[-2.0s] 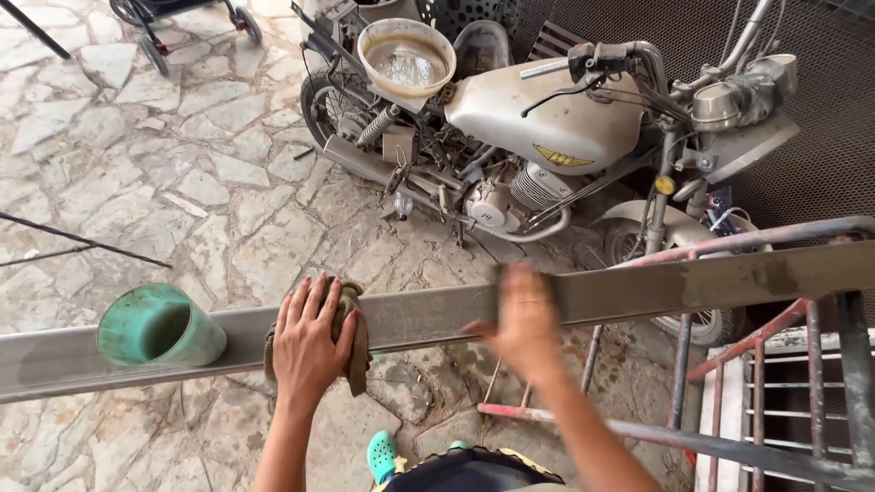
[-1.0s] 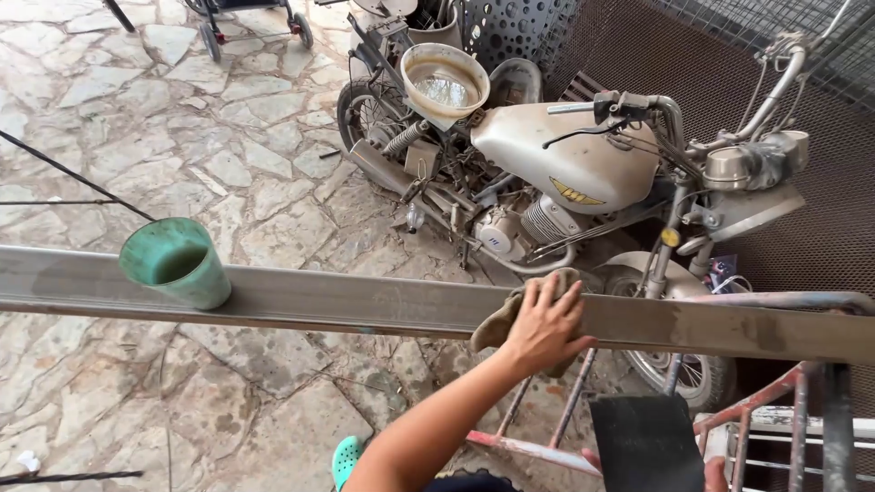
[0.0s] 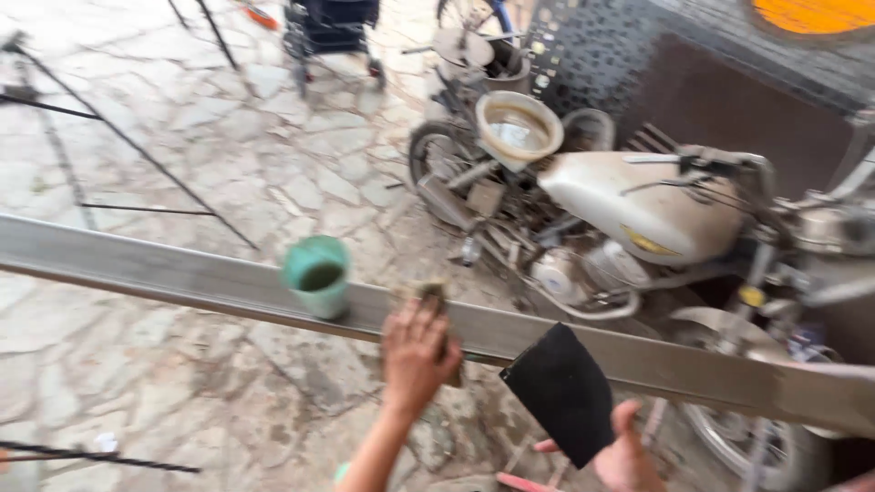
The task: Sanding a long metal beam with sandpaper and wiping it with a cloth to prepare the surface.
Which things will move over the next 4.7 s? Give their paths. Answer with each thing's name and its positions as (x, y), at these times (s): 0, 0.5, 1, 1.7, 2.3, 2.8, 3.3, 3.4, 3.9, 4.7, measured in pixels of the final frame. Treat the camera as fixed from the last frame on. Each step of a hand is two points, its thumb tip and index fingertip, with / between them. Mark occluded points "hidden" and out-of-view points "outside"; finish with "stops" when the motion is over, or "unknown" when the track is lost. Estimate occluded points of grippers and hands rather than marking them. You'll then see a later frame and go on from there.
black sandpaper sheet: (561, 392) (333, 258) (293, 275) (307, 262) (308, 262) (328, 237) (543, 268) (595, 302) (560, 359) (531, 352)
olive-brown cloth: (424, 328) (402, 327) (403, 332) (404, 322) (407, 321) (408, 316) (413, 317) (416, 319) stops
left hand: (452, 337)/(445, 315) (450, 350)/(439, 321) (448, 352)/(438, 320) (446, 351)/(436, 320) (448, 351)/(437, 322) (449, 347)/(438, 318) (449, 353)/(438, 320) stops
right hand: (627, 402)/(566, 371) (349, 281)/(334, 242) (231, 267)/(272, 205) (304, 246)/(301, 228) (305, 239)/(298, 238) (343, 206)/(342, 201) (575, 284)/(584, 274) (613, 353)/(609, 336) (546, 316)/(592, 300) (499, 336)/(529, 312)

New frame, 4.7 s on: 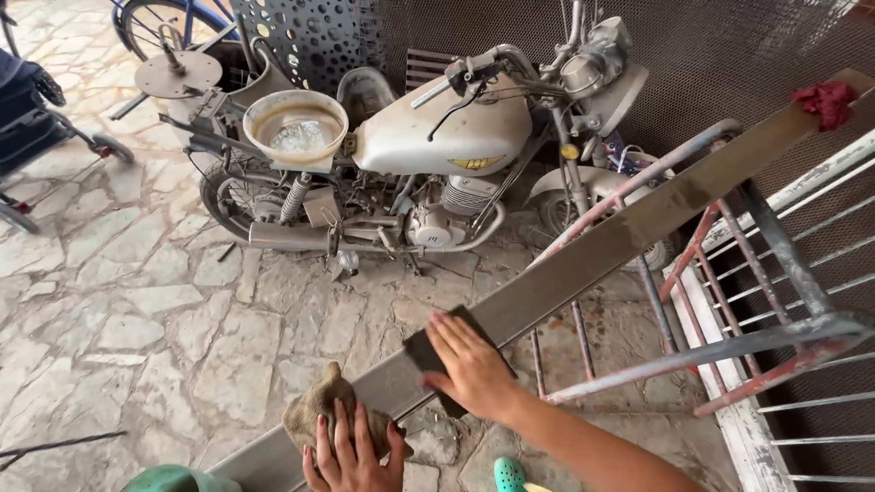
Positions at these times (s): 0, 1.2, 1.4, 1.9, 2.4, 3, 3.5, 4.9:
black sandpaper sheet: (455, 359) (445, 396) (516, 306) (433, 408) (468, 353) (524, 303) (453, 393) (454, 368)
right hand: (419, 372)/(428, 322) (416, 444)/(423, 350) (477, 365)/(484, 279) (424, 457)/(414, 362) (449, 399)/(444, 332) (493, 341)/(491, 272) (434, 441)/(433, 353) (428, 428)/(439, 335)

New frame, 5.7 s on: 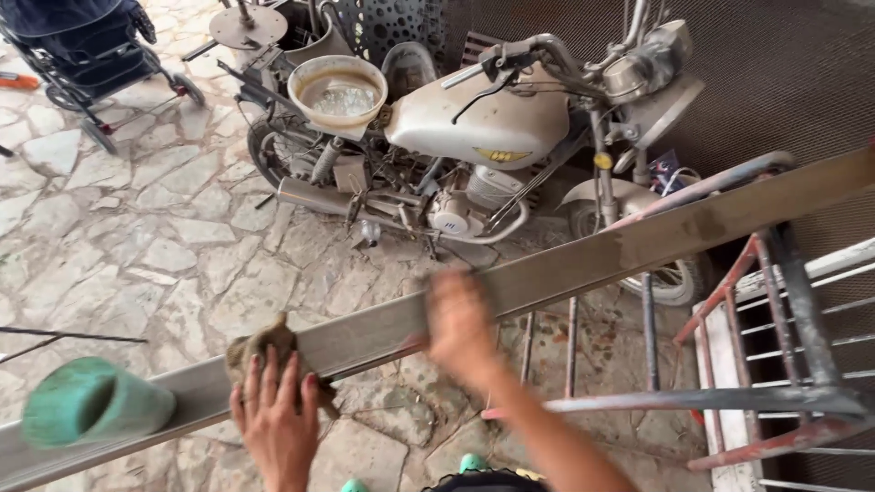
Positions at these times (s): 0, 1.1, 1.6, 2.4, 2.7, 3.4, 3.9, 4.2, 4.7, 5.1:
black sandpaper sheet: (455, 305) (437, 317) (460, 293) (478, 298) (477, 302) (459, 295) (358, 345) (370, 345) (427, 319) (469, 288)
olive-brown cloth: (272, 364) (271, 357) (274, 362) (686, 301) (745, 227) (702, 228) (693, 219) (699, 219) (691, 218) (699, 223)
left hand: (310, 379)/(291, 353) (311, 372)/(284, 350) (322, 397)/(309, 371) (551, 345)/(532, 298) (551, 313)/(481, 273) (535, 292)/(464, 264) (432, 299)/(364, 300) (428, 305)/(350, 301) (512, 294)/(437, 271) (559, 265)/(490, 239)
right hand: (397, 356)/(440, 283) (403, 371)/(423, 290) (415, 321)/(449, 265) (708, 270)/(695, 274) (753, 187)/(751, 195) (688, 181)/(695, 191) (678, 180)/(689, 178) (672, 179)/(687, 169) (672, 182)/(682, 175) (677, 182)/(688, 178)

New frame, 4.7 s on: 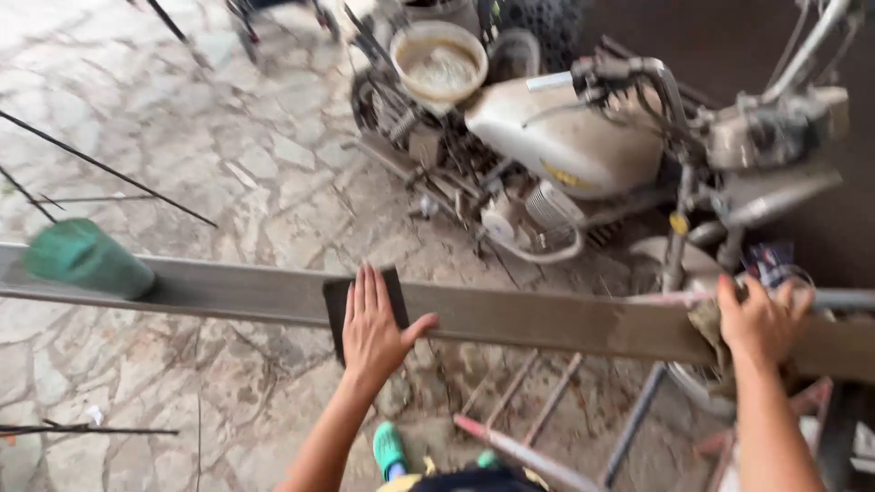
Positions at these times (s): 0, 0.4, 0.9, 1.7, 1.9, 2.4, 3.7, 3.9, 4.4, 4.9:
black sandpaper sheet: (366, 313) (415, 301) (482, 303) (433, 298) (571, 361) (456, 346) (483, 297) (465, 318) (519, 314) (661, 355)
left hand: (460, 326)/(402, 273) (517, 318)/(464, 263) (570, 316)/(503, 264) (519, 314)/(451, 265) (638, 405)/(575, 315) (537, 380)/(476, 308) (551, 324)/(491, 265) (555, 349)/(494, 291) (594, 354)/(536, 288) (720, 422)/(668, 326)

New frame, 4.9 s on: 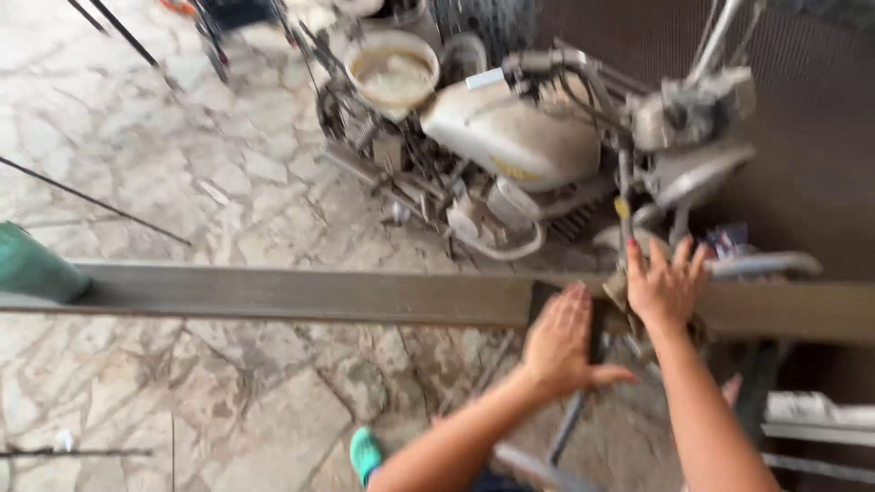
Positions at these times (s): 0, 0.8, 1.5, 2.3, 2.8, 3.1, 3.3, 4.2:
black sandpaper sheet: (565, 320) (384, 283) (432, 294) (355, 315) (431, 292) (298, 303) (430, 298) (454, 296)
olive-brown cloth: (645, 298) (645, 306) (647, 308) (638, 311) (638, 301) (641, 302) (639, 306) (389, 331)
left hand: (614, 376)/(572, 293) (465, 294)/(405, 250) (491, 317)/(447, 264) (374, 378)/(397, 304) (430, 358)/(471, 288) (356, 369)/(333, 273) (475, 361)/(461, 274) (400, 345)/(405, 341)
right hand: (628, 240)/(652, 244) (628, 249)/(648, 245) (635, 246)/(657, 248) (632, 249)/(651, 250) (627, 246)/(654, 250) (629, 244)/(656, 249) (629, 247)/(657, 250) (463, 285)/(488, 251)

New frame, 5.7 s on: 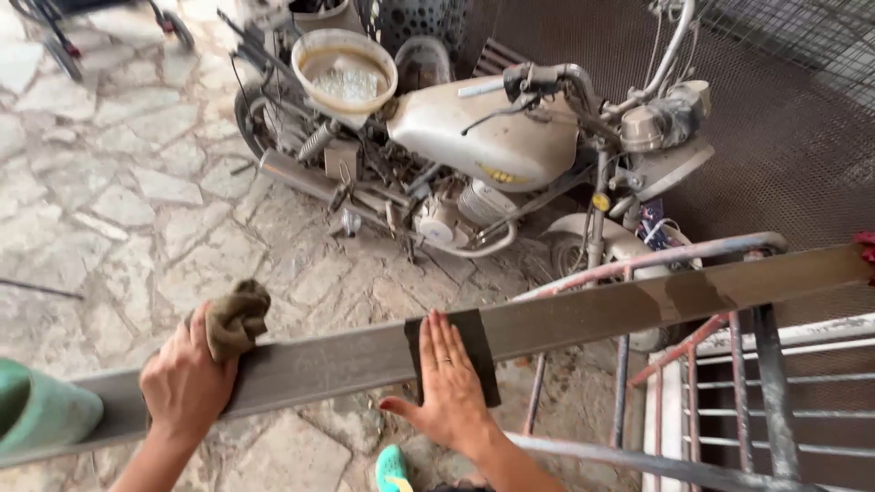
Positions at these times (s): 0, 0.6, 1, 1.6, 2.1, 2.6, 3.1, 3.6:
black sandpaper sheet: (453, 359) (441, 340) (458, 313) (485, 325) (467, 320) (440, 379) (499, 327) (463, 314)
right hand: (384, 395)/(432, 317) (406, 359)/(438, 293) (437, 318)/(456, 274) (429, 345)/(475, 288) (418, 365)/(457, 295) (409, 435)/(428, 342) (443, 357)/(484, 292) (402, 351)/(448, 280)

